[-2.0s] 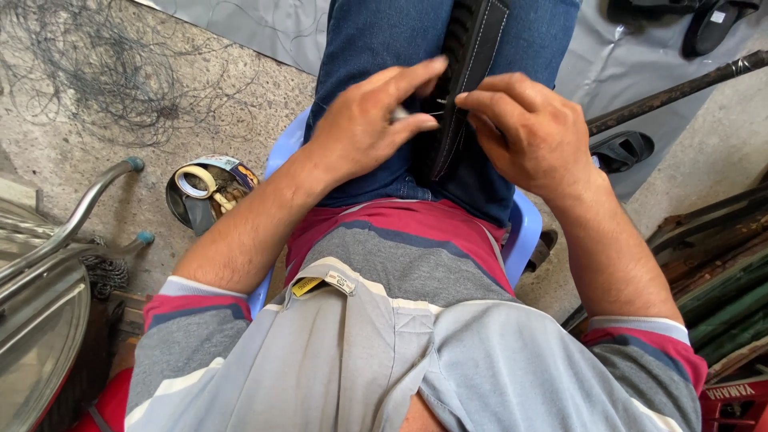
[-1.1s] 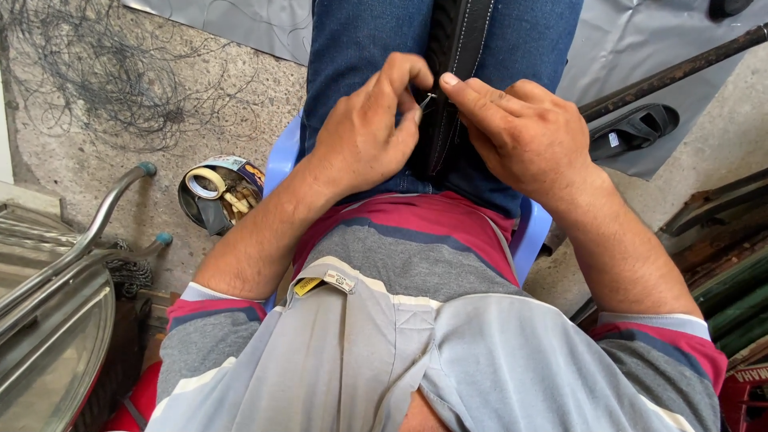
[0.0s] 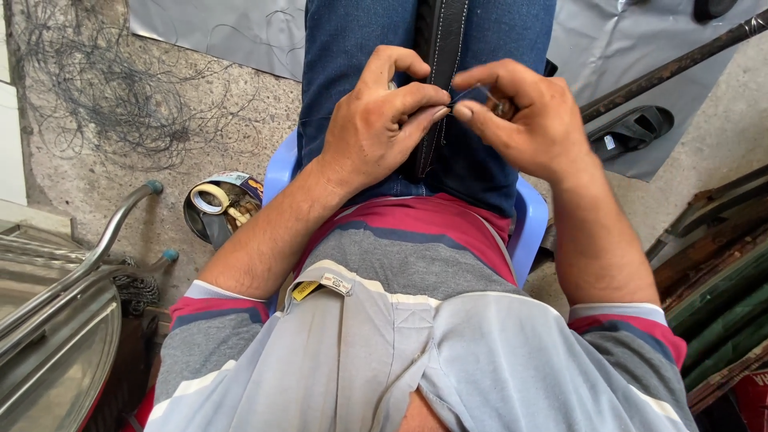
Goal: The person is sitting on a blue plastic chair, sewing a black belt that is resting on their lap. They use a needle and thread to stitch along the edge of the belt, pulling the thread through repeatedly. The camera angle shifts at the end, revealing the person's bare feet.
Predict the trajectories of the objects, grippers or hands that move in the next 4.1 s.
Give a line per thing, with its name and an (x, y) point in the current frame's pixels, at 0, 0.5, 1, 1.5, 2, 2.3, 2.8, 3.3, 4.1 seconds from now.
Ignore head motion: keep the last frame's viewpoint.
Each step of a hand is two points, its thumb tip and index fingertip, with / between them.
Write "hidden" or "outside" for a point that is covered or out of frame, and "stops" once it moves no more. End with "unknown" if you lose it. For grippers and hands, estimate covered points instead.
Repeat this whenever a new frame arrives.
stitching awl with hooked needle: (497, 103) (459, 115) (490, 113) (480, 107) (488, 78) (492, 90) (479, 100) (450, 98) (448, 99)
thin sewing thread: (461, 98) (435, 107) (436, 117) (449, 118) (419, 112) (435, 102) (373, 103) (407, 100) (409, 101)
left hand: (441, 111)/(442, 100) (415, 131)/(421, 123) (420, 133)/(425, 129) (402, 130)/(413, 84) (363, 135)/(383, 161) (412, 119)/(422, 77) (271, 33)/(281, 85) (414, 125)/(417, 39) (429, 125)/(427, 40)
right hand: (458, 108)/(461, 83) (438, 118)/(450, 107) (446, 126)/(451, 126) (464, 104)/(467, 85) (453, 83)/(452, 79) (455, 89)/(454, 85) (497, 118)/(467, 87) (475, 100)/(439, 85) (462, 101)/(440, 85)

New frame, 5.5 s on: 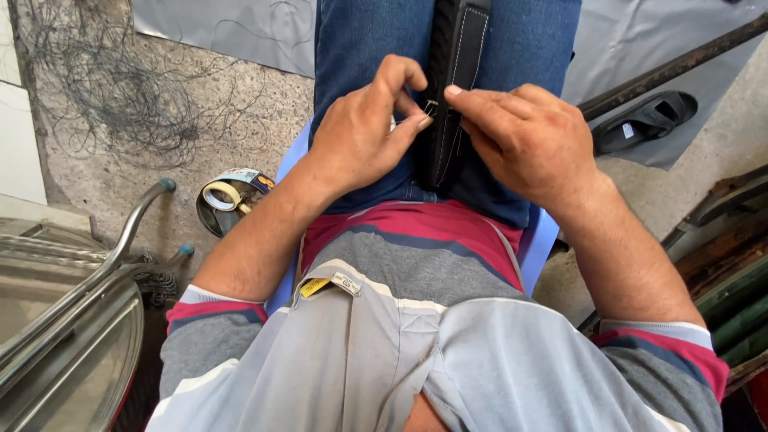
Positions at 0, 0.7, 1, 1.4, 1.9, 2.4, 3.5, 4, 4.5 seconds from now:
stitching awl with hooked needle: (454, 108) (535, 98) (525, 115) (474, 106) (487, 108) (499, 110) (504, 105) (468, 104) (471, 104)
thin sewing thread: (428, 109) (495, 116) (486, 105) (461, 124) (459, 120) (462, 118) (383, 115) (420, 113) (421, 112)
left hand: (424, 122)/(416, 88) (465, 135)/(469, 66) (465, 116)/(469, 106) (452, 145)/(452, 135) (442, 147)/(441, 139) (401, 134)/(410, 104) (293, 59)/(293, 97) (433, 130)/(435, 40) (437, 133)/(438, 43)
right hand: (467, 115)/(451, 91) (566, 111)/(539, 68) (494, 127)/(498, 67) (466, 96)/(492, 102) (601, 82)/(620, 105) (479, 100)/(479, 92) (518, 119)/(489, 88) (498, 104)/(458, 92) (499, 108)/(458, 90)

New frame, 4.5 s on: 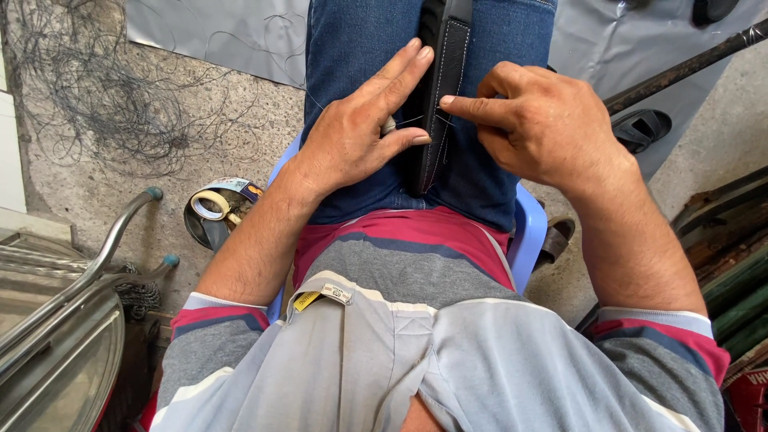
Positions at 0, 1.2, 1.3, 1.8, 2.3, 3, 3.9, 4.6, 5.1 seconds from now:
stitching awl with hooked needle: (458, 113) (453, 113) (454, 113) (440, 107) (442, 106) (522, 100) (470, 128) (491, 115) (491, 97)
thin sewing thread: (410, 120) (416, 119) (415, 119) (401, 125) (416, 107) (475, 109) (454, 120) (457, 134) (442, 110)
left hand: (425, 140)/(426, 54) (434, 138)/(436, 57) (436, 138)/(436, 56) (372, 141)/(370, 142) (407, 116)/(402, 83) (421, 121)/(448, 77) (441, 153)/(441, 146) (405, 142)/(407, 132) (416, 133)/(430, 85)
right hand: (485, 117)/(445, 99) (476, 111)/(447, 106) (467, 105)/(445, 102) (460, 108)/(432, 94) (461, 112)/(441, 86) (549, 118)/(520, 83) (458, 129)/(469, 123) (470, 111)/(465, 101) (458, 88)/(459, 77)

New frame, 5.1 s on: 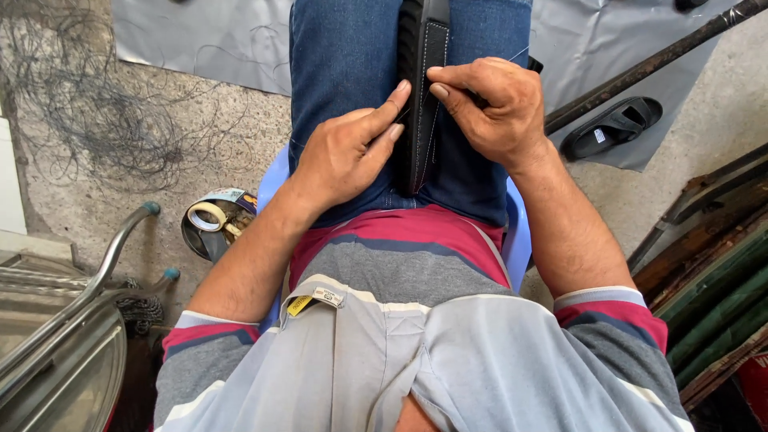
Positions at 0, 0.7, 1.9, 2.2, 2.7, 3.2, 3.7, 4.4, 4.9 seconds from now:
stitching awl with hooked needle: (466, 92) (446, 104) (436, 104) (428, 99) (425, 97) (433, 99) (507, 79) (487, 88) (456, 96)
thin sewing thread: (420, 108) (392, 107) (396, 110) (396, 109) (387, 114) (400, 101) (463, 92) (442, 89) (430, 105)
left hand: (397, 132)/(407, 85) (385, 113)/(386, 60) (418, 133)/(410, 49) (416, 136)/(411, 47) (359, 137)/(367, 132) (385, 113)/(422, 45) (437, 121)/(435, 54) (422, 96)/(429, 84) (419, 135)/(424, 121)
right hand: (433, 85)/(433, 75) (467, 104)/(433, 95) (453, 100)/(428, 96) (436, 97)/(425, 92) (446, 104)/(420, 84) (455, 115)/(427, 83) (526, 92)/(492, 55) (463, 89)/(470, 84) (435, 119)/(451, 108)

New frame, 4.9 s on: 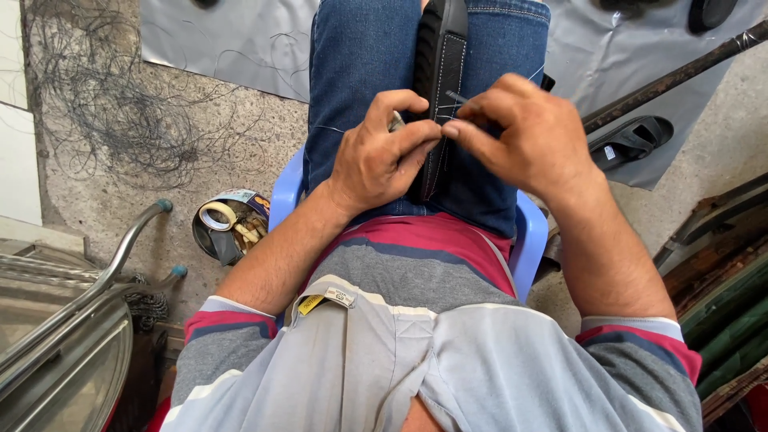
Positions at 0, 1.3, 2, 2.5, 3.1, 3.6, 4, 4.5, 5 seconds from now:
stitching awl with hooked needle: (470, 106) (493, 97) (461, 103) (460, 104) (452, 106) (445, 112) (451, 105) (441, 101) (445, 100)
thin sewing thread: (445, 114) (435, 104) (374, 109) (409, 111) (409, 111) (409, 111) (409, 111) (402, 127) (414, 105)
left hand: (433, 143)/(439, 129) (411, 129)/(423, 84) (305, 35)/(291, 90) (425, 125)/(416, 27) (440, 134)/(433, 44) (423, 139)/(422, 50) (431, 142)/(410, 37) (379, 150)/(379, 149) (398, 115)/(415, 78)
right hand: (450, 128)/(465, 117) (461, 89)/(463, 84) (486, 107)/(451, 91) (491, 108)/(449, 93) (471, 113)/(448, 95) (465, 111)/(437, 104) (461, 106)/(446, 99) (460, 107)/(435, 87) (469, 110)/(440, 83)

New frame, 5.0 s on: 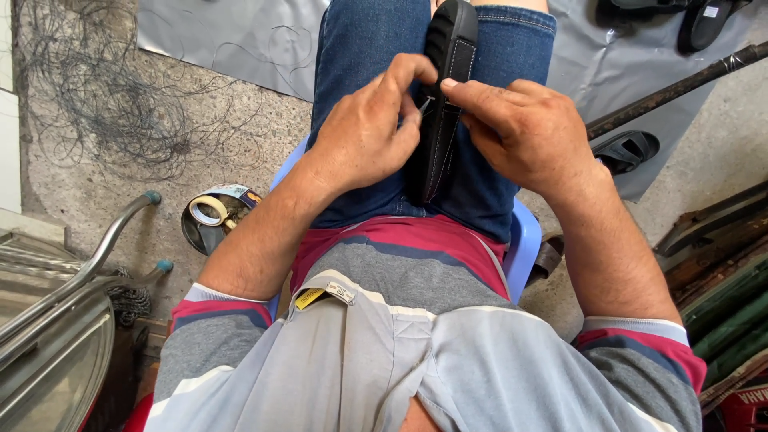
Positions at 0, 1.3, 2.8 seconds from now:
black sandal with white stitching: (445, 102) (450, 101) (465, 109)
stitching awl with hooked needle: (454, 103) (494, 106) (510, 111)
thin sewing thread: (425, 106) (462, 115) (474, 134)
left hand: (407, 114)/(427, 80) (446, 124)/(449, 113) (439, 144)/(447, 111)
right hand: (476, 115)/(450, 86) (471, 105)/(486, 112) (480, 98)/(479, 90)

